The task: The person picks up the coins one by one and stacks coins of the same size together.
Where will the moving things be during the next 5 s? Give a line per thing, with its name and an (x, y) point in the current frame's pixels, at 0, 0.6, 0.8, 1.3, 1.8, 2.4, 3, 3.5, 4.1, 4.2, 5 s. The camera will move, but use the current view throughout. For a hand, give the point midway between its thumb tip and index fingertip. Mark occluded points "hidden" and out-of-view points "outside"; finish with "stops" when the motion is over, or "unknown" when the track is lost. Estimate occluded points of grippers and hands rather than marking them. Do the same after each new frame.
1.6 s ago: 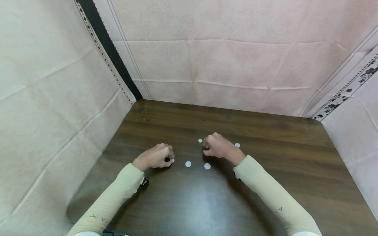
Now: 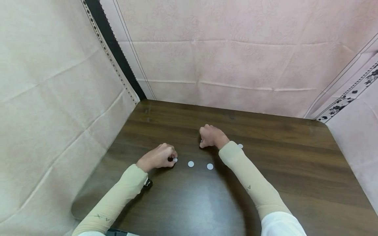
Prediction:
small silver coin: hidden (202, 143) (201, 145) (195, 150) (186, 155) (178, 159) stops
right hand: (203, 142) (201, 145) (200, 146) (194, 151) (187, 157) (181, 160) stops

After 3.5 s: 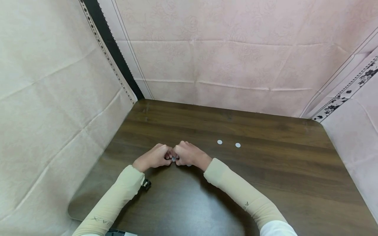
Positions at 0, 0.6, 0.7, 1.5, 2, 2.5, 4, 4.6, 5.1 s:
right hand: (178, 160) (179, 161) (178, 161) (178, 160) (178, 160) (178, 161) (203, 148) (220, 144) (219, 144)

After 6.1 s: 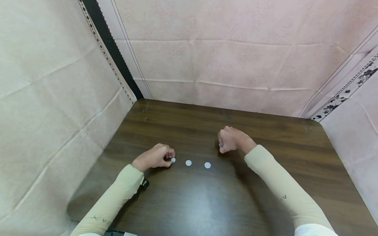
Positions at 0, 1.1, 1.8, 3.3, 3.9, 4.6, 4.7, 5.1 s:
medium silver coin: (221, 145) (227, 166) stops
left hand: (171, 161) (172, 161) (172, 160) (222, 168) stops
right hand: (223, 146) (230, 166) (230, 168) (230, 169) (229, 169) (238, 147) stops

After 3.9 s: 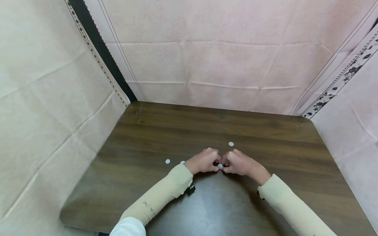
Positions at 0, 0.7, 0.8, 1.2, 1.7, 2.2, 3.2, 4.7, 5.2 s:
medium silver coin: (231, 144) (231, 144) (231, 144) (230, 144) (230, 145) (229, 149) (224, 165) (220, 166) (219, 166)
right hand: (222, 168) (231, 146) (231, 145) (231, 146) (233, 146) (230, 151) (224, 167) (220, 169) (220, 169)

